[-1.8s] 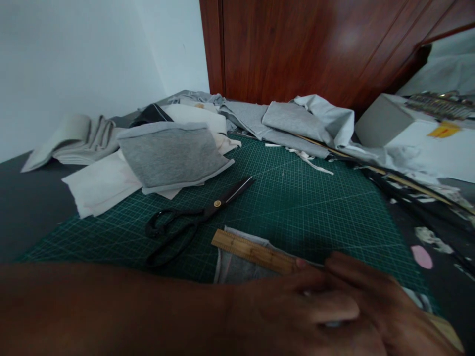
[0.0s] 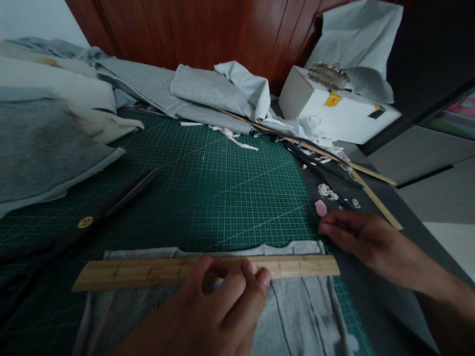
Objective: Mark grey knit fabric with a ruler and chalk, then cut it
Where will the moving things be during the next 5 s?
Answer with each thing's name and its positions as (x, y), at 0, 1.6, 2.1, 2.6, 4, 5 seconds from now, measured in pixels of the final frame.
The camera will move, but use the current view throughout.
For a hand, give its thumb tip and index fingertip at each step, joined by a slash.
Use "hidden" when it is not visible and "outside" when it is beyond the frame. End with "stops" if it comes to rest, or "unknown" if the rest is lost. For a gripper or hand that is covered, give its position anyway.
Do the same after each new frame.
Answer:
wooden ruler: (212, 269) (209, 267) (212, 265) (217, 270) (198, 277) (192, 277)
right hand: (321, 227)/(323, 238) (321, 265)/(325, 250) (321, 262)/(326, 258) unknown

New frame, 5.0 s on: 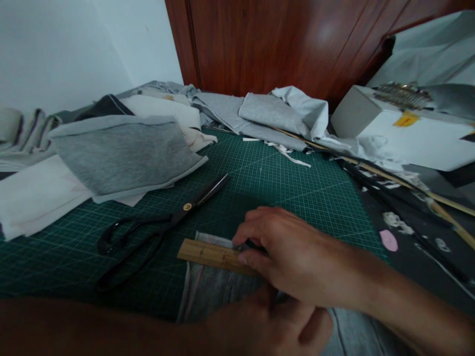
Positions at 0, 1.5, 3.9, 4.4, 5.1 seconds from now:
wooden ruler: (252, 266) (261, 267) (238, 263) (239, 262) (242, 262)
left hand: (310, 324)/(299, 324) (322, 349)/(305, 319) (296, 353)/(310, 295) outside/(311, 303) outside/(312, 303)
right hand: (244, 252)/(234, 254) (268, 259)/(271, 270) (231, 242)/(224, 257) (235, 237)/(228, 251) (235, 236)/(222, 248)

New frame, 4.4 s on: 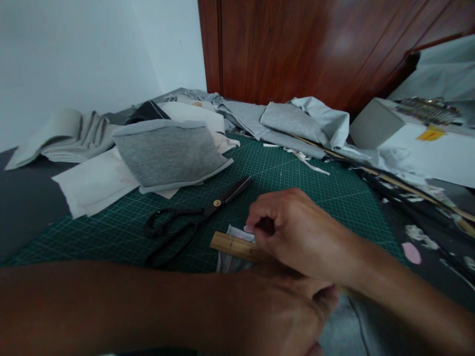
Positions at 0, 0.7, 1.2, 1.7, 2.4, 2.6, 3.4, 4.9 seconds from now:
wooden ruler: (261, 256) (265, 256) (266, 256) (266, 256) (280, 261) (276, 261) (279, 261) (284, 260)
small pink tailor's chalk: (247, 229) (252, 231) (263, 238) (262, 242) (270, 244) (266, 244) (271, 245) (325, 261)
left hand: (316, 346)/(333, 299) (325, 348)/(335, 299) (323, 350)/(335, 300) (323, 351)/(333, 300) (325, 330)/(321, 309) (324, 330)/(319, 312) (326, 334)/(317, 313) outside/(333, 296)
right hand: (264, 230)/(258, 242) (264, 230)/(253, 239) (280, 239)/(271, 251) (279, 243)/(269, 256) (286, 243)/(278, 256) (285, 245)/(271, 253) (288, 247)/(282, 259) (339, 266)/(337, 279)

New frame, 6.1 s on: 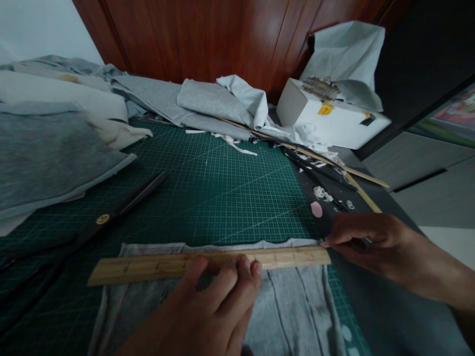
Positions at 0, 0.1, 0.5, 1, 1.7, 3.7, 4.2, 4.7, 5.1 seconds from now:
wooden ruler: (215, 262) (216, 262) (214, 262) (211, 261) (229, 232) (154, 176) stops
grey knit fabric piece: (260, 311) (260, 311) (260, 311) (260, 311) (214, 355) (236, 307) stops
small pink tailor's chalk: (323, 243) (323, 238) (325, 218) (273, 205) (273, 205) hidden hidden hidden hidden
black tailor's scissors: (83, 234) (83, 234) (83, 234) (83, 234) (83, 234) (39, 283) (221, 231) (278, 183) (290, 169)
left hand: (253, 313)/(261, 277) (254, 314)/(262, 279) (264, 338)/(262, 281) (236, 288)/(252, 274) (222, 231)/(220, 238) (59, 302)/(39, 323) (232, 214)/(227, 228) (289, 172)/(285, 168) (294, 158)/(291, 151)

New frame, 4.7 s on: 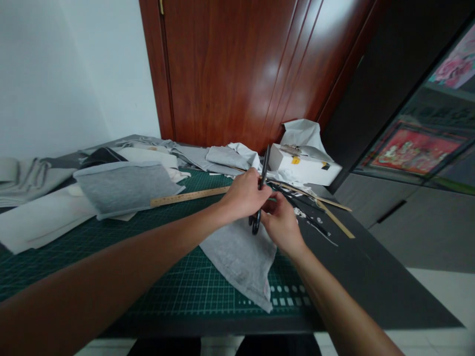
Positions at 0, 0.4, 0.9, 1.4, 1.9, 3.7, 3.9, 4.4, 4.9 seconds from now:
grey knit fabric piece: (241, 252) (241, 252) (241, 252) (241, 252) (241, 252) (230, 215) (232, 212) (244, 205) (246, 212)
black tailor's scissors: (260, 193) (266, 187) (277, 187) (265, 182) (296, 189) (283, 202) (272, 198) (289, 184) (297, 190)
left hand: (264, 187)/(263, 186) (268, 183)/(267, 180) (277, 187)/(277, 184) (268, 180)/(268, 179) (288, 190)/(287, 188) (261, 215)/(259, 208) (257, 209)/(254, 207) (243, 193)/(237, 198) (258, 207)/(254, 206)
right hand: (250, 210)/(256, 197) (264, 209)/(266, 190) (270, 207)/(270, 191) (263, 208)/(270, 195) (271, 204)/(278, 199) (270, 212)/(280, 214) (259, 213)/(271, 214) (256, 199)/(266, 197) (256, 203)/(270, 196)

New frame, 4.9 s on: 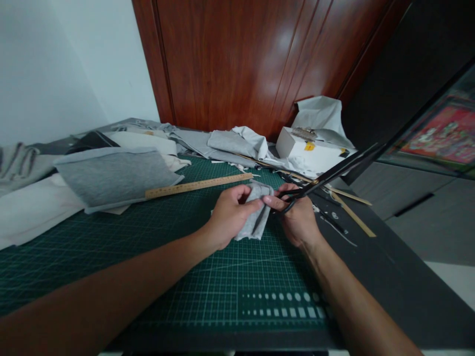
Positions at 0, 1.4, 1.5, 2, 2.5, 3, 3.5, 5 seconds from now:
grey knit fabric piece: (251, 210) (253, 195) (255, 199) (231, 196) (214, 195) (215, 195) (215, 195) (164, 107)
black tailor's scissors: (315, 184) (314, 194) (316, 193) (308, 189) (301, 193) (286, 187) (307, 192) (255, 198)
left hand: (266, 204)/(260, 201) (265, 202)/(263, 192) (267, 202)/(266, 191) (263, 199)/(258, 191) (258, 198)/(253, 190) (259, 199)/(253, 193) (254, 198)/(249, 190) (248, 125)/(240, 131)
right hand: (264, 199)/(280, 190) (285, 192)/(286, 184) (282, 193)/(285, 185) (259, 203)/(275, 190) (252, 207)/(268, 190) (245, 212)/(269, 191) (261, 198)/(269, 190) (232, 205)/(234, 207)

